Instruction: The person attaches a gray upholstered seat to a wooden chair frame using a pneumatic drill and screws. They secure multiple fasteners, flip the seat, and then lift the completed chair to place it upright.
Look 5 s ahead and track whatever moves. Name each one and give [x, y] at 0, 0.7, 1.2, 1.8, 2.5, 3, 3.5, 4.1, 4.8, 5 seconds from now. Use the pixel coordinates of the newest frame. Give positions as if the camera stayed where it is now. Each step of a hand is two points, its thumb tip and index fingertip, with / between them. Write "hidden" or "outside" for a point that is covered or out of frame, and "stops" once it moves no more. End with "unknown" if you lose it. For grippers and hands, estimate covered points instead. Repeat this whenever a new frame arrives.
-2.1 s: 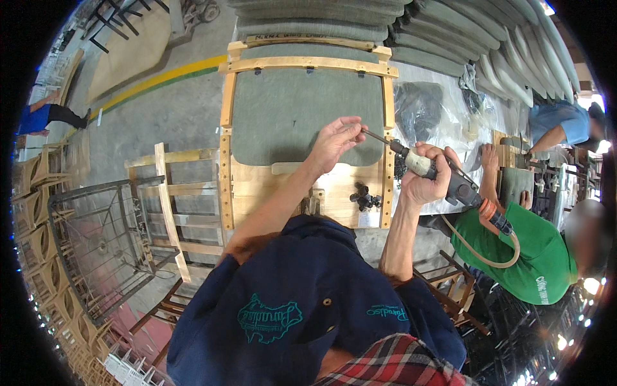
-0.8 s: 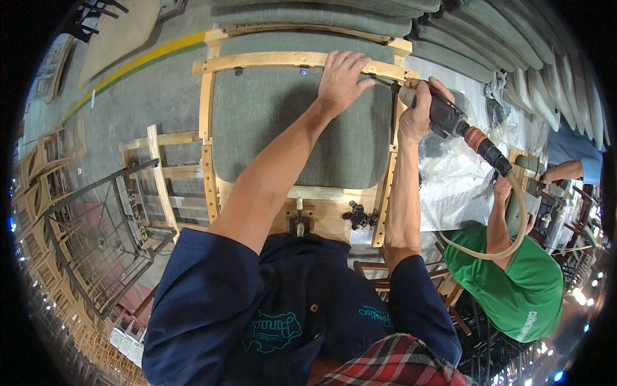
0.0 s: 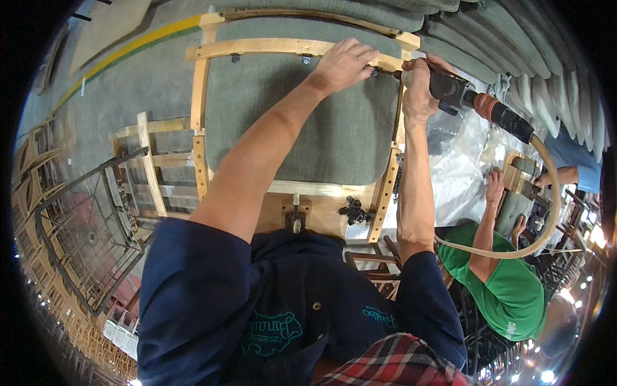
pneumatic drill with hose: [451, 91] [463, 97] [459, 96] [444, 66] [440, 66] [440, 67] [439, 65] [437, 60] [428, 221] [437, 239]
left hand: [370, 71]/[376, 51] [371, 69]/[378, 49] [372, 68]/[378, 49] [372, 70]/[378, 50] [371, 70]/[378, 51] [372, 70]/[378, 50] [371, 70]/[378, 51] [298, 80]/[298, 68] [293, 123]/[292, 113] [311, 144]/[316, 135]
right hand: [418, 61]/[430, 55] [431, 68]/[442, 62] [426, 67]/[438, 61] [409, 48]/[416, 41] [403, 49]/[411, 43] [405, 49]/[411, 41] [403, 49]/[411, 42] [404, 46]/[412, 37] [403, 189]/[419, 179] [414, 205]/[435, 192]

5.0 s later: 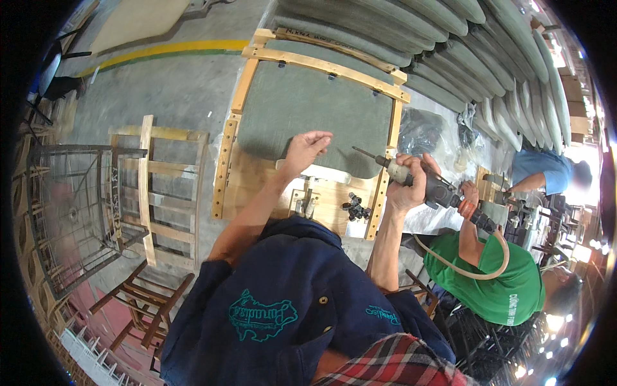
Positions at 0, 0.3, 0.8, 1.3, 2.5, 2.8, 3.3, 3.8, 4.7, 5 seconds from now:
pneumatic drill with hose: [436, 189] [441, 183] [442, 174] [407, 117] [328, 39] [320, 34] [336, 36] [327, 38] [310, 41] [309, 37]
left hand: [329, 139]/[331, 136] [334, 142]/[341, 140] [332, 144]/[338, 146] [305, 93]/[287, 76] [285, 68]/[281, 51] stops
right hand: [415, 164]/[428, 154] [415, 161]/[426, 146] [424, 156]/[428, 141] [375, 95]/[388, 84] [298, 37]/[305, 29] [292, 34]/[298, 25] [305, 35]/[312, 26] [298, 37]/[304, 28] [282, 44]/[288, 34] [282, 42]/[285, 34]

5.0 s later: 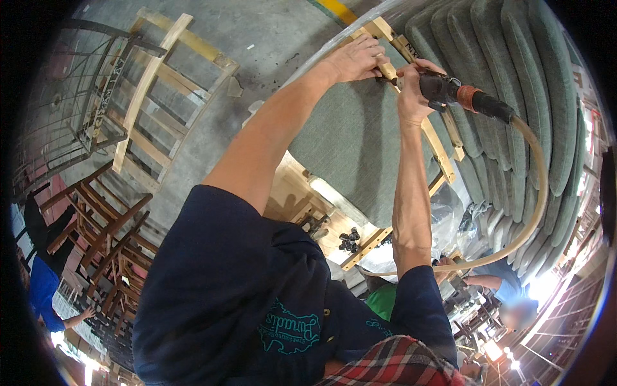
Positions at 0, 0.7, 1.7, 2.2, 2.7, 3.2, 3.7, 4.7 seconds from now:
pneumatic drill with hose: [437, 88] [432, 86] [432, 84] [426, 81] [447, 244] [418, 296] [422, 277] [425, 253]
left hand: [376, 74]/[389, 60] [377, 75]/[388, 60] [376, 74]/[388, 60] [375, 75]/[383, 60] [376, 71]/[385, 57] [366, 93]/[371, 71] [355, 121]/[360, 87] [340, 148]/[342, 117]
right hand: [407, 66]/[417, 61] [404, 64]/[409, 64] [402, 64]/[412, 62] [398, 61]/[407, 58] [438, 208]/[447, 204] [417, 269]/[425, 269] [426, 253]/[431, 253] [379, 229]/[386, 224]

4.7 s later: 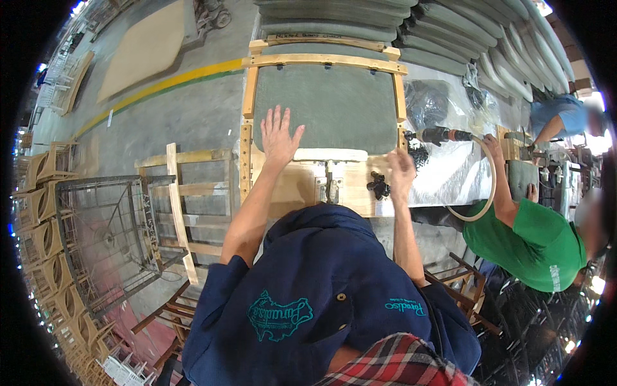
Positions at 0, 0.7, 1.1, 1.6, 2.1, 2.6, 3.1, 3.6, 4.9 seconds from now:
gray upholstered seat with black clips: [324, 106] [324, 106] [324, 106] [324, 106] [325, 103] [325, 99] [327, 102] [325, 115] [322, 141]
metal toggle clamp: [330, 185] [328, 192] [329, 195] [322, 201] [330, 210] stops
left hand: [302, 127]/[286, 109] [295, 134]/[282, 117] [297, 133]/[285, 117] [295, 136]/[283, 119] [272, 139]/[262, 137] [274, 123]/[264, 133] [276, 116]/[272, 129] [274, 134]/[264, 149] [294, 145]/[263, 128]
right hand: [390, 156]/[396, 149] [326, 153]/[322, 160] [320, 159]/[319, 171] [302, 199]/[304, 201] [390, 142]/[396, 143] [392, 120]/[388, 123] [390, 116]/[386, 123] [400, 134]/[404, 147] [365, 106]/[380, 101]

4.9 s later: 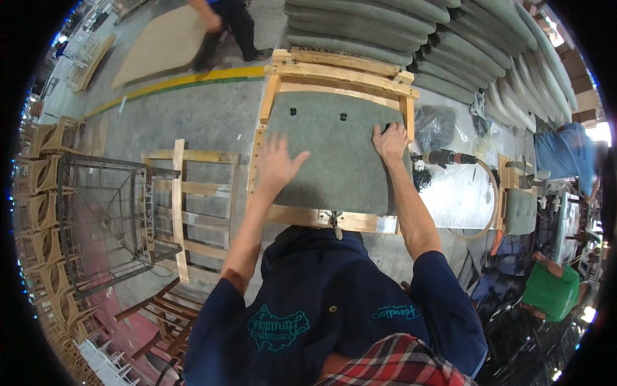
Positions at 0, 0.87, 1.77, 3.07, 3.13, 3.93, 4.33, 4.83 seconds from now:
long thin metal file: hidden hidden hidden [475, 176] [475, 176] [473, 175] [471, 173] [458, 180]
left hand: [306, 154]/[279, 134] [323, 126]/[317, 113] [354, 123]/[342, 113] [341, 119]/[337, 114] [339, 120]/[335, 115] stops
right hand: [376, 126]/[391, 122] [334, 111]/[343, 120] [334, 124]/[340, 124] [451, 183]/[457, 184] [452, 183]/[462, 184] [458, 185]/[464, 183] [459, 183]/[464, 181] [445, 192]/[448, 193]

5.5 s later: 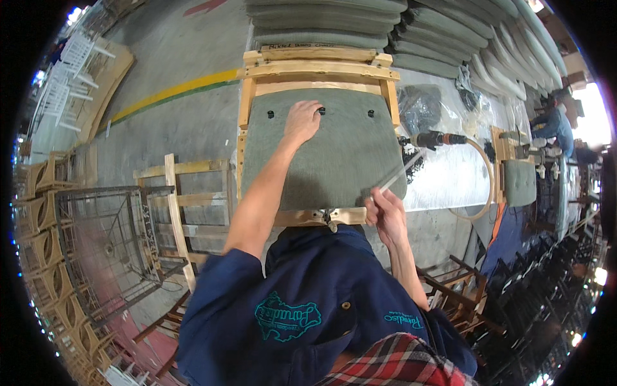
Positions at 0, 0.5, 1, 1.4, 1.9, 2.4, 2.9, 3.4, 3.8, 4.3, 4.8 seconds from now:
long thin metal file: [399, 173] [350, 146] [330, 131] [376, 120] [341, 135] [326, 133] [336, 129] [364, 126] [356, 127] [328, 135] [406, 190]
right hand: [378, 189]/[374, 195] [336, 166]/[336, 175] [330, 151]/[326, 160] [354, 143]/[348, 148] [340, 153]/[334, 158] [335, 158]/[332, 165] [343, 151]/[339, 156] [347, 150]/[343, 158] [345, 152]/[342, 160] [342, 156]/[340, 164] [416, 225]/[411, 233]

